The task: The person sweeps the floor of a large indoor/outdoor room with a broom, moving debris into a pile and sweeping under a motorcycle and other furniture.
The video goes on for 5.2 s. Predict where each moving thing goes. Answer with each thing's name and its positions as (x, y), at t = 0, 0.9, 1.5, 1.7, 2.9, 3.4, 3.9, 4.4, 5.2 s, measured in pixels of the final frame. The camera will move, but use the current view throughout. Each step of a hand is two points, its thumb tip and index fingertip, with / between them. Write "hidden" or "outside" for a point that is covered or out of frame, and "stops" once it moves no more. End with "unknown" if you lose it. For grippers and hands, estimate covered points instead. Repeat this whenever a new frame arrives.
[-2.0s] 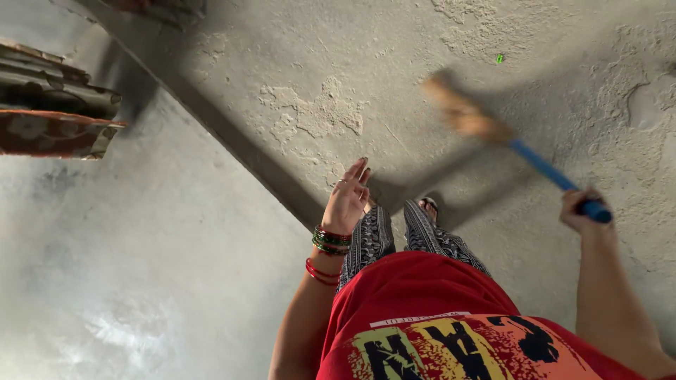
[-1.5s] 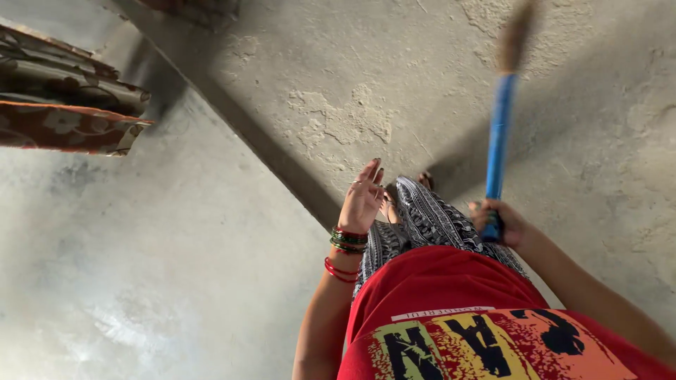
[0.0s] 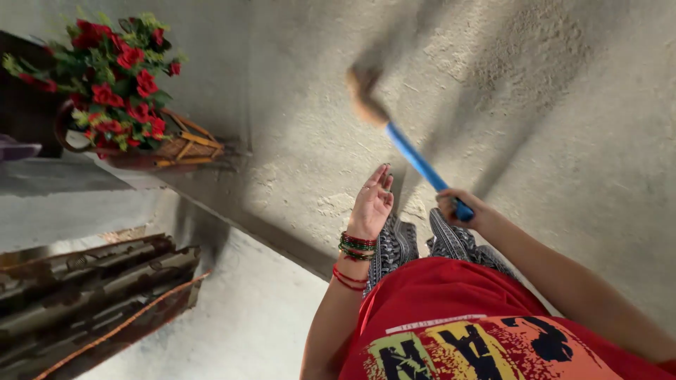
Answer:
grass broom with blue handle: (404, 145) (600, 66) (367, 42) (454, 24) outside outside outside outside outside
left hand: (384, 187)/(383, 166) (365, 104)/(371, 92) (360, 22)/(369, 10) (359, 6)/outside outside outside outside outside outside
right hand: (437, 193)/(443, 197) (494, 115)/(497, 126) (403, 71)/(405, 78) (492, 72)/(487, 77) (468, 1)/(460, 7) outside outside outside outside

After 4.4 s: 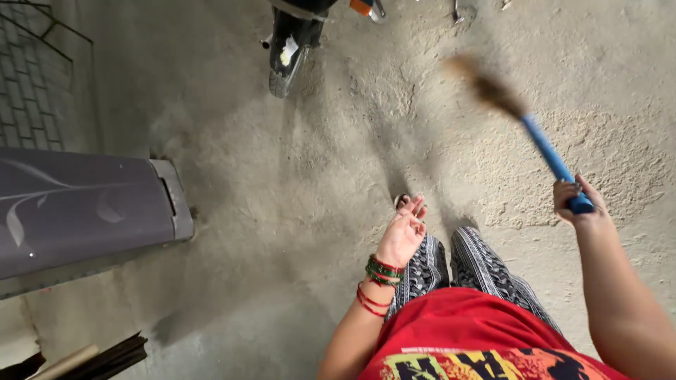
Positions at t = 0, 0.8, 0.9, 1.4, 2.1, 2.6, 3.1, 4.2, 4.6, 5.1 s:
grass broom with blue handle: (530, 127) (343, 180) (335, 179) (428, 62) (430, 105) (470, 107) (455, 114) (432, 62) (456, 67) (524, 56)
left hand: (416, 222)/(415, 202) (365, 174)/(367, 155) (365, 163)/(369, 145) (406, 132)/(413, 116) (408, 154)/(417, 134) (408, 174)/(418, 153) (460, 125)/(472, 106) (468, 85)/(474, 67) (462, 97)/(470, 77) (463, 96)/(476, 78)
right hand: (560, 167)/(551, 174) (396, 215)/(404, 219) (379, 196)/(386, 199) (440, 105)/(442, 113) (481, 127)/(473, 135) (447, 193)/(451, 197) (510, 146)/(506, 153) (472, 81)/(477, 87) (454, 132)/(458, 136) (548, 107)/(553, 112)

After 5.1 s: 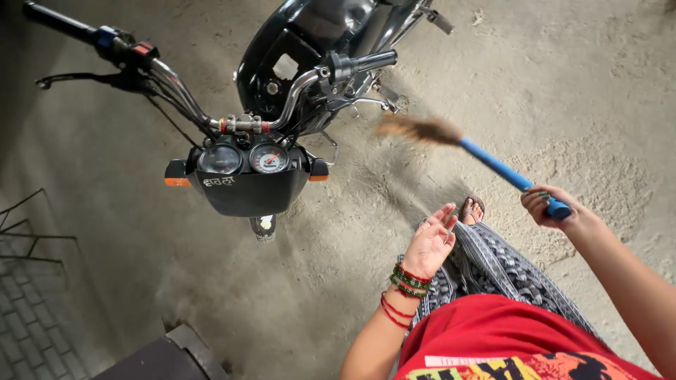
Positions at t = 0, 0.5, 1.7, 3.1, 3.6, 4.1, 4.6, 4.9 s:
grass broom with blue handle: (474, 150) (453, 131) outside (517, 109) outside (544, 102) outside outside
left hand: (446, 232)/(448, 208) (465, 180)/(467, 161) (509, 45)/(508, 32) (534, 50)/(542, 36) (550, 52)/(562, 35) (558, 51)/(569, 36) (566, 64)/(585, 46) (600, 71)/(627, 57)
right hand: (519, 190)/(526, 194) (494, 197)/(501, 199) (539, 51)/(541, 57) (555, 159)/(559, 166) (640, 55)/(643, 60) (586, 155)/(590, 161) (671, 86)/(675, 93) outside

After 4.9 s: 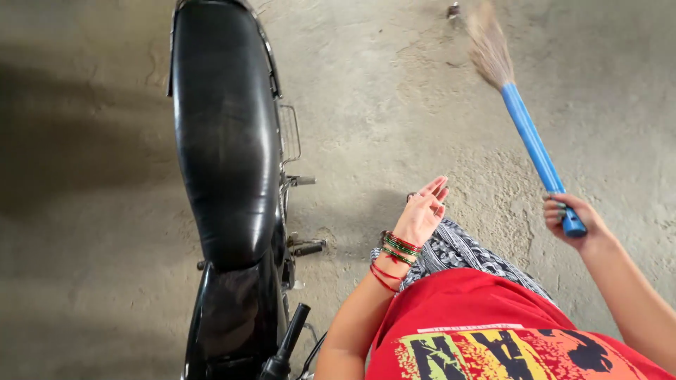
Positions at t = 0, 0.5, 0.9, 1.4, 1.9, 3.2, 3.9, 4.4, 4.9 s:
grass broom with blue handle: (518, 111) (501, 149) (422, 34) (544, 111) outside outside (640, 69) outside outside
left hand: (438, 204)/(442, 180) (412, 153)/(412, 137) (431, 91)/(434, 76) (442, 48)/(447, 38) outside outside outside outside outside
right hand: (548, 191)/(551, 196) (467, 149)/(469, 153) (466, 100)/(460, 105) (535, 136)/(526, 145) (449, 50)/(448, 55) (542, 17)/(528, 24) (578, 97)/(581, 103) (501, 26)/(498, 32) (583, 33)/(573, 42)

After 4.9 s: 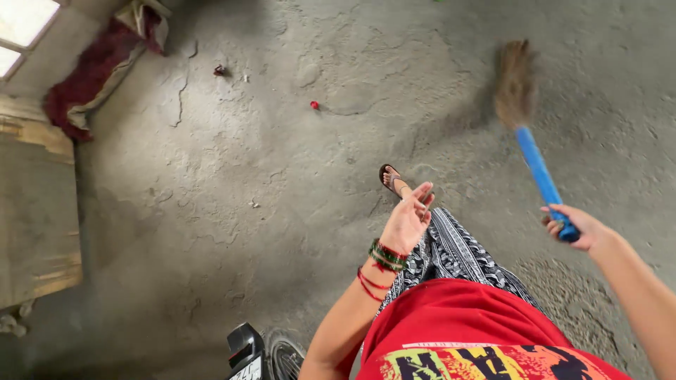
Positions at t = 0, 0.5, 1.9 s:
grass broom with blue handle: (527, 144) (361, 123) (355, 55)
left hand: (420, 205)/(427, 185) (357, 160)/(362, 149) (356, 68)/(356, 55)
right hand: (538, 202)/(532, 209) (391, 177)/(396, 176) (450, 58)/(441, 72)

